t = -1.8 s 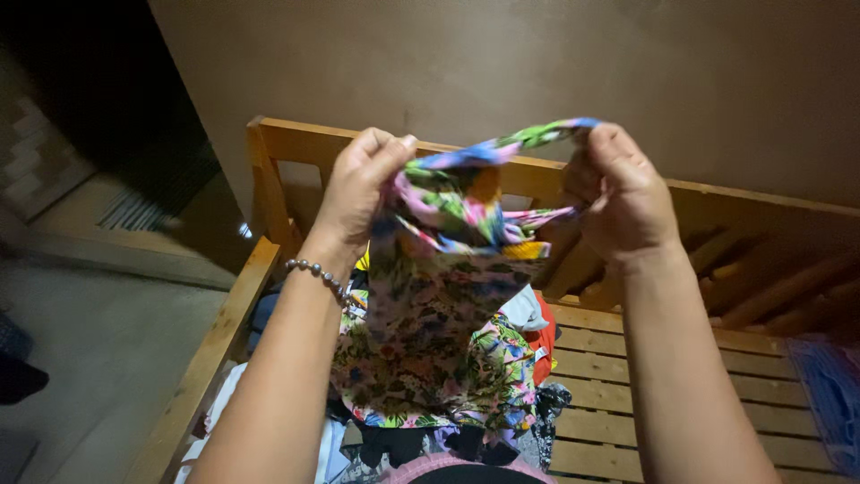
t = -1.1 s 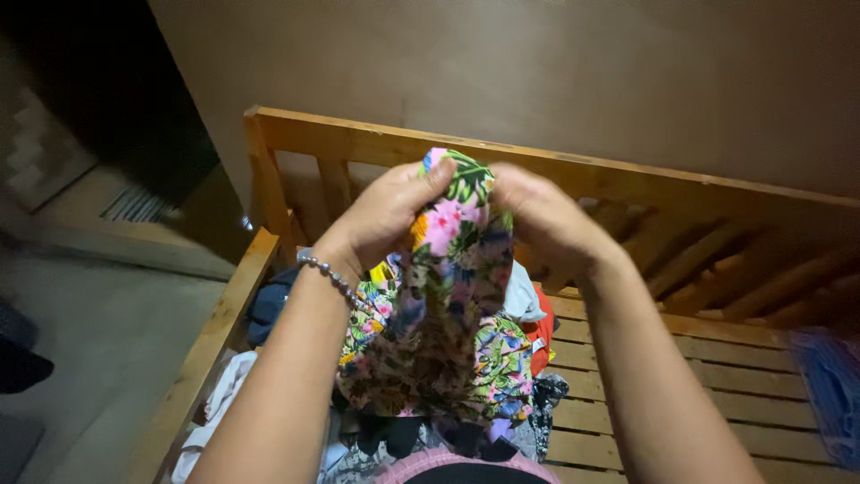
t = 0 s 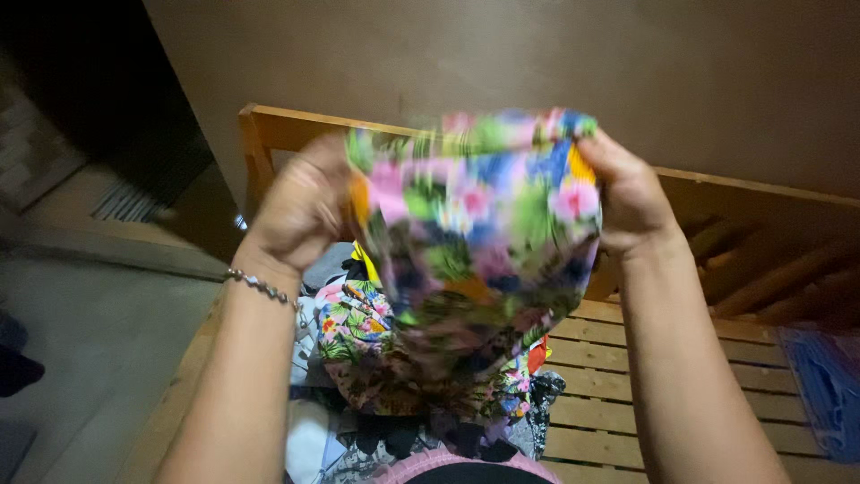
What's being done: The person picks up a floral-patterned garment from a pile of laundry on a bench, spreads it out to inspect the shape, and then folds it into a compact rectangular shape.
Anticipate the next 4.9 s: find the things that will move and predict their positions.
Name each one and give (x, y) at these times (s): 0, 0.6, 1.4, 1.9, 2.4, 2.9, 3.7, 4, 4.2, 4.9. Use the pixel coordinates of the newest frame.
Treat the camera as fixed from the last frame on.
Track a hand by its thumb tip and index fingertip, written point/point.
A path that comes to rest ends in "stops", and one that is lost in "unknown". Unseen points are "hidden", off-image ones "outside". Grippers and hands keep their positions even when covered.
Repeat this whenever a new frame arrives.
pink floral garment: (460, 262) (444, 267) (426, 279) (443, 291) (436, 309) (433, 296) (450, 307) (480, 251) (505, 251) (476, 287)
left hand: (355, 171)/(376, 156) (388, 255)/(397, 231) (357, 167)/(363, 156) (385, 220)/(391, 215) (366, 241)/(369, 223) (364, 199)/(360, 209) (384, 224)/(385, 224) (418, 133)/(426, 118) (420, 115)/(424, 117) (413, 163)/(420, 161)
right hand: (580, 134)/(549, 127) (633, 98)/(601, 97) (520, 204)/(501, 195) (574, 161)/(562, 155) (556, 229)/(550, 222) (563, 206)/(555, 209) (598, 220)/(595, 215) (750, 134)/(751, 128) (785, 140)/(782, 140) (683, 155)/(680, 151)

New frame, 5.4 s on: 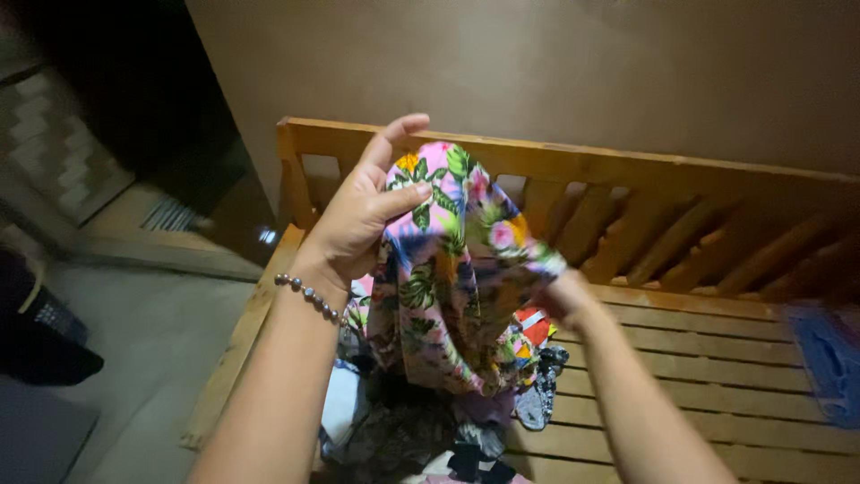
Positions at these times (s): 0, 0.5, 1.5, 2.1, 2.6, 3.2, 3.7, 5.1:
pink floral garment: (446, 269) (420, 268) (466, 268) (481, 248) (492, 279) (491, 301) (456, 284) (662, 337)
left hand: (431, 192)/(427, 120) (384, 194)/(378, 131) (370, 169)/(374, 151) (337, 165)/(350, 137) (493, 170)/(491, 144) (483, 197)/(473, 170) (458, 172)/(431, 171) (560, 357)/(566, 293)
right hand: (530, 250)/(514, 258) (489, 229)/(454, 230) (630, 173)/(618, 158) (680, 139)/(669, 136) (535, 135)/(524, 111) (496, 135)/(486, 117) (484, 250)/(472, 232) (825, 214)/(760, 179)

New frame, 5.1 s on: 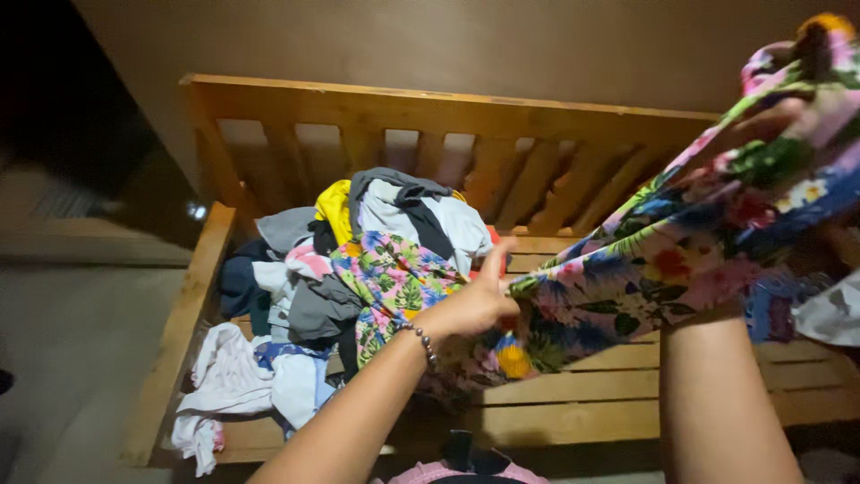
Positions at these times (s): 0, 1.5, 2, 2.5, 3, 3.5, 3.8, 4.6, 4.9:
pink floral garment: (611, 282) (414, 260) (450, 203) (444, 222) (454, 225) (426, 290) (454, 258) (399, 292) (420, 268)
left hand: (516, 311)/(519, 247) (364, 188)/(353, 186) (365, 154)/(346, 131) (344, 127)/(306, 91) (345, 129)/(341, 93) (333, 194)/(329, 179) (344, 137)/(333, 129) (355, 116)/(345, 109) (346, 141)/(334, 140)
right hand: (759, 152)/(702, 120) (490, 197)/(466, 202) (593, 62)/(597, 7) (587, 80)/(578, 61) (600, 99)/(590, 51) (537, 231)/(537, 214) (555, 177)/(547, 177) (463, 274)/(437, 269) (531, 174)/(506, 179)

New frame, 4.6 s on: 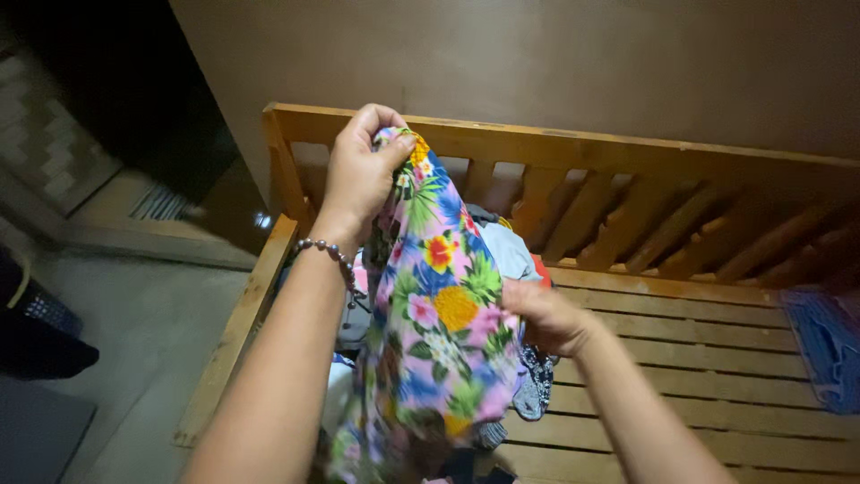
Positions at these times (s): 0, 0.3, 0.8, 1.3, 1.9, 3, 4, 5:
pink floral garment: (437, 309) (459, 288) (466, 289) (500, 113) (499, 249) (501, 93) (449, 292) (435, 295)
left hand: (410, 144)/(402, 137) (400, 166)/(390, 165) (401, 180)/(414, 162) (359, 50)/(385, 12) (371, 108)/(403, 91) unknown
right hand: (501, 298)/(476, 292) (574, 204)/(550, 209) (568, 178)/(566, 167) (695, 77)/(697, 49) (663, 108)/(613, 104) outside (528, 264)/(523, 278) (460, 296)/(468, 261)

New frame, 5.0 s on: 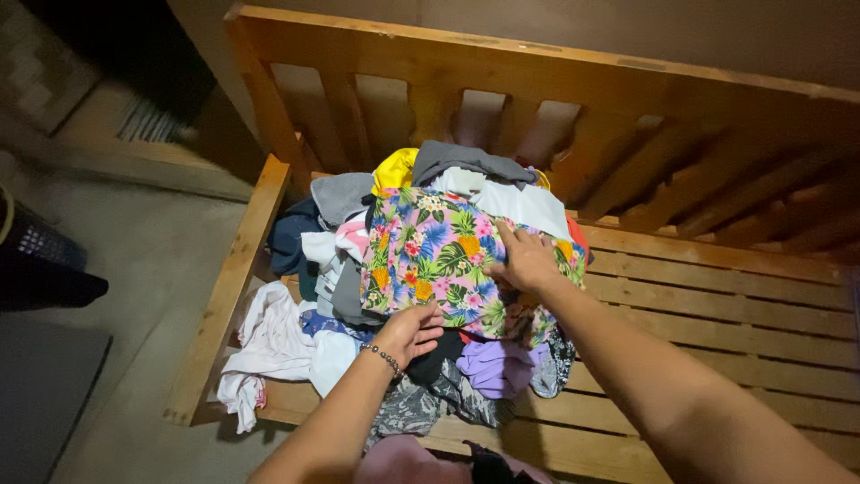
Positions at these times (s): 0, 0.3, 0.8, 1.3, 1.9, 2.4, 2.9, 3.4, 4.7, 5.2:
pink floral garment: (457, 266) (452, 264) (445, 238) (403, 212) (504, 253) (561, 208) (554, 191) (561, 245) (425, 225) (481, 238)
left hand: (432, 304)/(441, 313) (424, 298)/(439, 311) (403, 241)/(423, 241) (376, 191)/(406, 175) (443, 225)/(469, 221) (528, 240)/(518, 184) (418, 197)/(498, 202) (491, 250)/(478, 188) (357, 147)/(395, 142) (402, 211)/(428, 218)
right hand: (486, 269)/(499, 227) (486, 256)/(500, 258) (487, 110)/(454, 133) (493, 100)/(450, 122) (627, 189)/(581, 190) (673, 137)/(600, 135) (711, 138)/(606, 111) (639, 166)/(587, 165) (537, 212)/(500, 223) (569, 138)/(531, 132)

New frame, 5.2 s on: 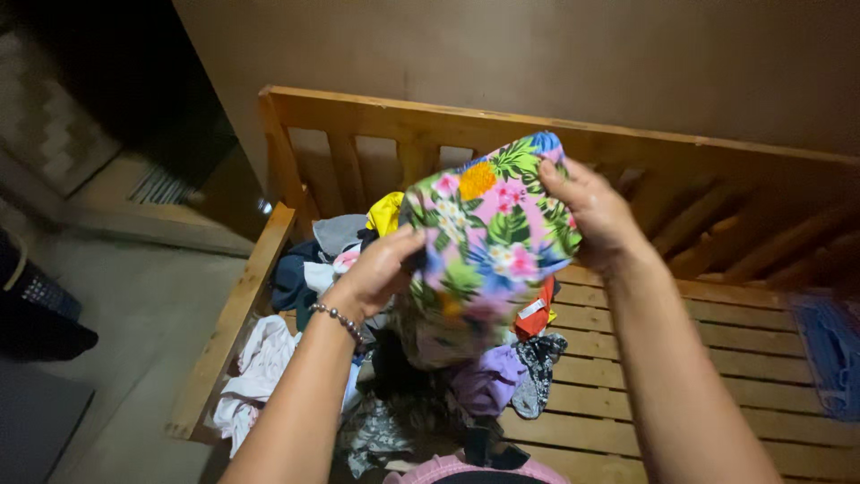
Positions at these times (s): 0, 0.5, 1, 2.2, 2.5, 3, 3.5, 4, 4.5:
pink floral garment: (486, 242) (497, 285) (509, 289) (459, 248) (448, 239) (502, 232) (519, 238) (515, 267) (508, 288)
left hand: (427, 226)/(444, 233) (448, 216)/(440, 188) (487, 227)/(492, 232) (449, 191)/(444, 170) (431, 183)/(422, 166) (439, 191)/(462, 207) (442, 171)/(495, 183) (404, 186)/(492, 235) (425, 221)/(445, 211)
right hand: (541, 166)/(516, 166) (537, 207)/(521, 190) (561, 217)/(536, 197) (456, 271)/(509, 181) (460, 256)/(492, 202) (597, 144)/(570, 112) (631, 152)/(601, 96) (641, 151)/(604, 124) (661, 166)/(614, 172)

